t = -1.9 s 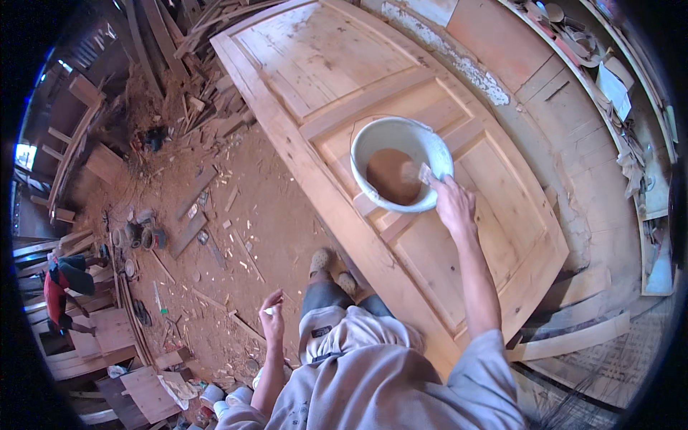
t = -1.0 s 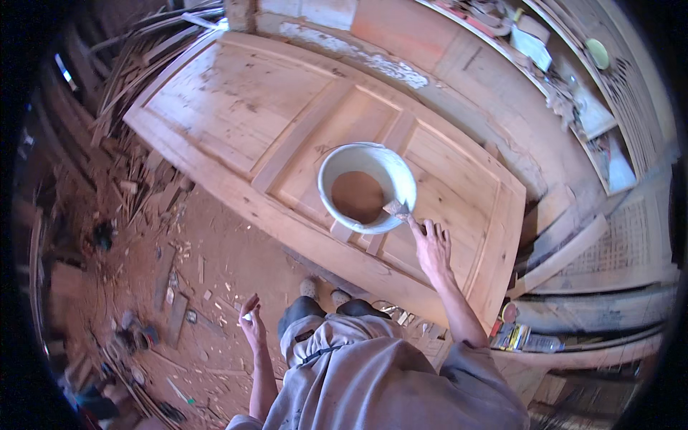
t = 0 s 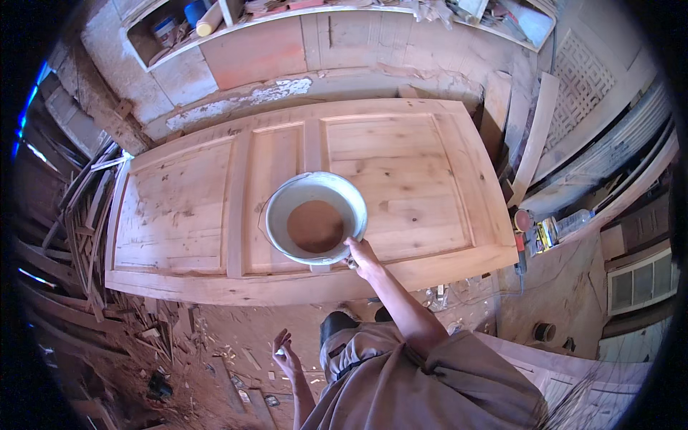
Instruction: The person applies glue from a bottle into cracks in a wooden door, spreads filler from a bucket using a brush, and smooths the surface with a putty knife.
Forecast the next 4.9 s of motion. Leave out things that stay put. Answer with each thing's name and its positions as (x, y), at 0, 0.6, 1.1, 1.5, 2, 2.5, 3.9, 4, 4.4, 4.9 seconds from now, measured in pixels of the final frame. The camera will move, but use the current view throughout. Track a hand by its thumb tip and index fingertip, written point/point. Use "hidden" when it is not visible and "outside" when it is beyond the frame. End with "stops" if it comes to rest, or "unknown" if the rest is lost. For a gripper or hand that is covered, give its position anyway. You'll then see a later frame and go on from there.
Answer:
white plastic bucket of filler: (316, 218) (457, 188) (456, 194) (458, 191) (458, 191) (458, 191) (458, 191) (458, 191) (458, 191) (492, 191)
metal putty knife: (351, 261) (479, 238) (479, 239) (509, 232) (433, 246) (413, 247) (411, 230) (410, 228) (412, 236) (412, 236)
small white glue bottle: (281, 353) (336, 328) (389, 289) (389, 286) (426, 264) (394, 270) (350, 257) (354, 257) (363, 263) (381, 247)
left hand: (283, 340)/(284, 332) (338, 316)/(337, 307) (395, 277)/(386, 269) (404, 276)/(393, 285) (435, 267)/(422, 266) (402, 274)/(394, 267) (360, 257)/(361, 259) (365, 256)/(366, 258) (373, 263)/(373, 262) (390, 247)/(386, 245)
right hand: (345, 238)/(345, 242) (474, 228)/(476, 218) (482, 211)/(472, 214) (509, 219)/(502, 227) (432, 261)/(428, 253) (406, 266)/(402, 243) (418, 239)/(420, 216) (434, 226)/(425, 227) (476, 235)/(463, 242) (502, 221)/(495, 218)

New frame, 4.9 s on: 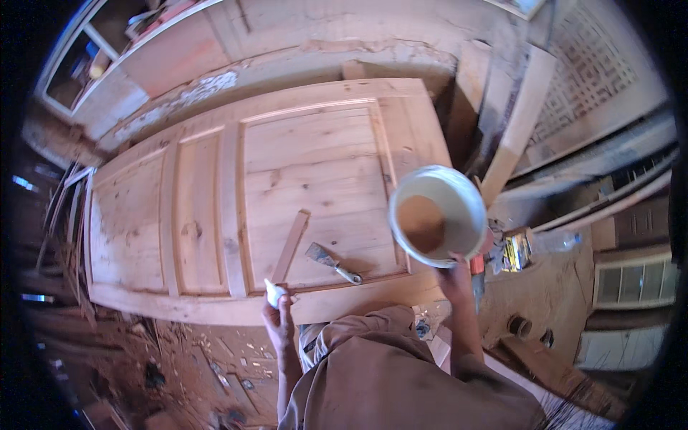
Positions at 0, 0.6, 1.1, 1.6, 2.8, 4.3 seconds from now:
small white glue bottle: (275, 293) (333, 266) (325, 246) (317, 155) (295, 143) (269, 164)
left hand: (283, 295)/(285, 289) (340, 271)/(340, 266) (328, 251)/(320, 234) (244, 233)/(225, 223) (242, 228)/(226, 221) unknown
right hand: (450, 251)/(444, 245) (418, 283)/(408, 272) (329, 253)/(326, 251) (319, 152)/(318, 154) (298, 142)/(297, 141) (266, 164)/(272, 165)

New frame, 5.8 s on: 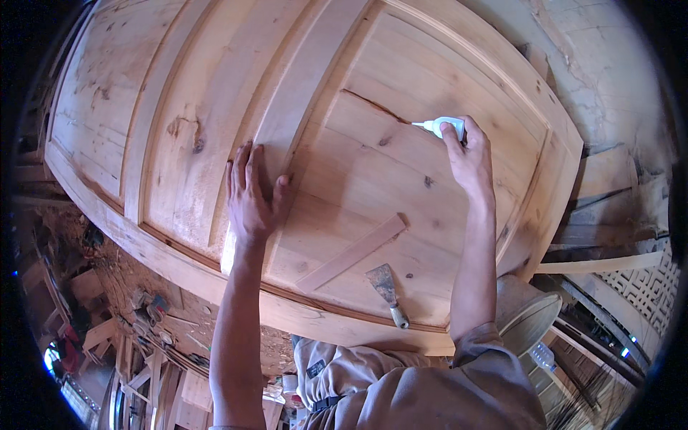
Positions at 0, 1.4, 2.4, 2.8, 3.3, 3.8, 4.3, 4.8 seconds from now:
small white glue bottle: (446, 128) (462, 142) (487, 167) (500, 179) (511, 191) (516, 204) (513, 202) (510, 202)
right hand: (444, 123)/(448, 128) (462, 139)/(464, 147) (487, 163)/(488, 167) (502, 174)/(501, 181) (514, 187)/(513, 195) (518, 200)/(514, 205) stops

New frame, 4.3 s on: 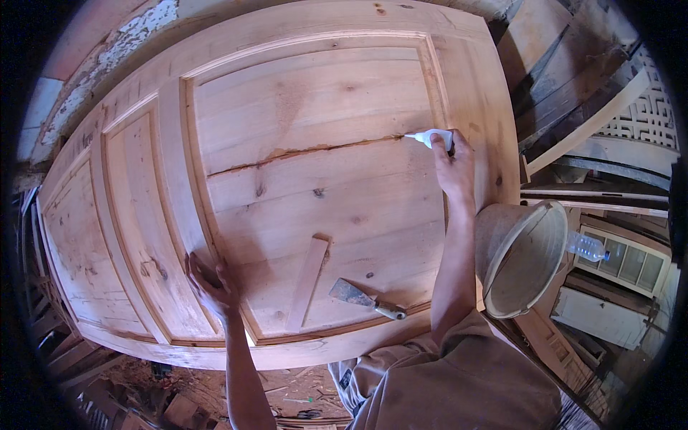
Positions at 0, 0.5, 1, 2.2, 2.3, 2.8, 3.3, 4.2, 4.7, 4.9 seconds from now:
metal putty knife: (365, 299) (365, 299) (365, 299) (365, 299) (365, 299) (365, 299) (365, 299) (364, 276) (323, 287) (279, 342)
small white glue bottle: (434, 139) (430, 141) (454, 148) (456, 149) (459, 148) (397, 193) (340, 312) (287, 397) (249, 404) (258, 395)
right hand: (434, 135)/(437, 142) (431, 138)/(434, 143) (455, 146)/(453, 149) (459, 145)/(457, 152) (461, 145)/(457, 151) (408, 199)/(399, 197) (341, 325)/(341, 313) (375, 301)/(381, 289) (333, 313)/(341, 305) (296, 357)/(296, 347)

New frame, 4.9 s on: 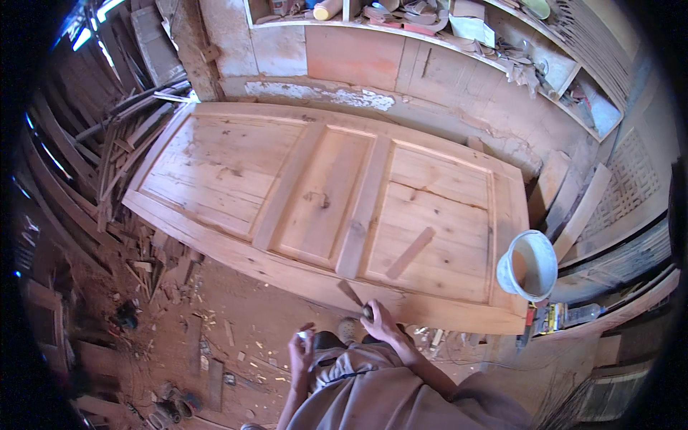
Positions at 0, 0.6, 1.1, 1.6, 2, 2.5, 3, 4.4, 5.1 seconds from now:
metal putty knife: (357, 300) (464, 295) (333, 254) (357, 150) (312, 227) (386, 153) (419, 315) (558, 301) hidden
small white glue bottle: (302, 335) (305, 324) (285, 364) (280, 382) (280, 376) (288, 365) (314, 319) (509, 166) (494, 57)
left hand: (310, 333)/(311, 327) (315, 323)/(313, 315) (293, 361)/(292, 355) (284, 379)/(284, 376) (286, 371)/(286, 369) (294, 363)/(294, 358) (317, 319)/(318, 314) (495, 170)/(488, 161) (488, 63)/(480, 56)
right hand: (363, 316)/(370, 307) (454, 309)/(457, 304) (336, 275)/(335, 253) (342, 162)/(354, 149) (313, 239)/(317, 218) (384, 165)/(389, 157) (416, 328)/(420, 326) (550, 305)/(549, 303) (555, 302)/(554, 300)

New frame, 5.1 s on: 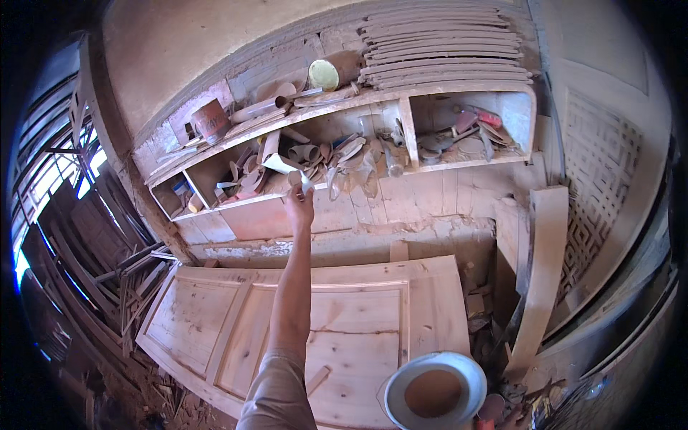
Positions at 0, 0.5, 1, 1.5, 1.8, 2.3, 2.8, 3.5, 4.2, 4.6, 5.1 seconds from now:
white plastic bucket of filler: (434, 392) (434, 392) (434, 392) (437, 389) (439, 387) outside outside outside outside (260, 421) (255, 423)
metal putty knife: hidden hidden (539, 374) (481, 412) outside outside outside (268, 406) hidden hidden hidden
small white glue bottle: (304, 183) (320, 166) (317, 166) (317, 166) (317, 166) (317, 166) (317, 166) (317, 166) hidden hidden hidden
left hand: (312, 188)/(306, 184) (326, 171)/(318, 170) (314, 181)/(304, 182) outside outside outside outside outside outside outside outside
right hand: (516, 409)/(521, 401) (528, 382)/(533, 380) (522, 388)/(527, 384) (471, 408)/(479, 402) (465, 411)/(468, 406) outside outside (269, 418)/(277, 419) (351, 397)/(368, 393) (316, 385)/(330, 381) (304, 398)/(314, 395)

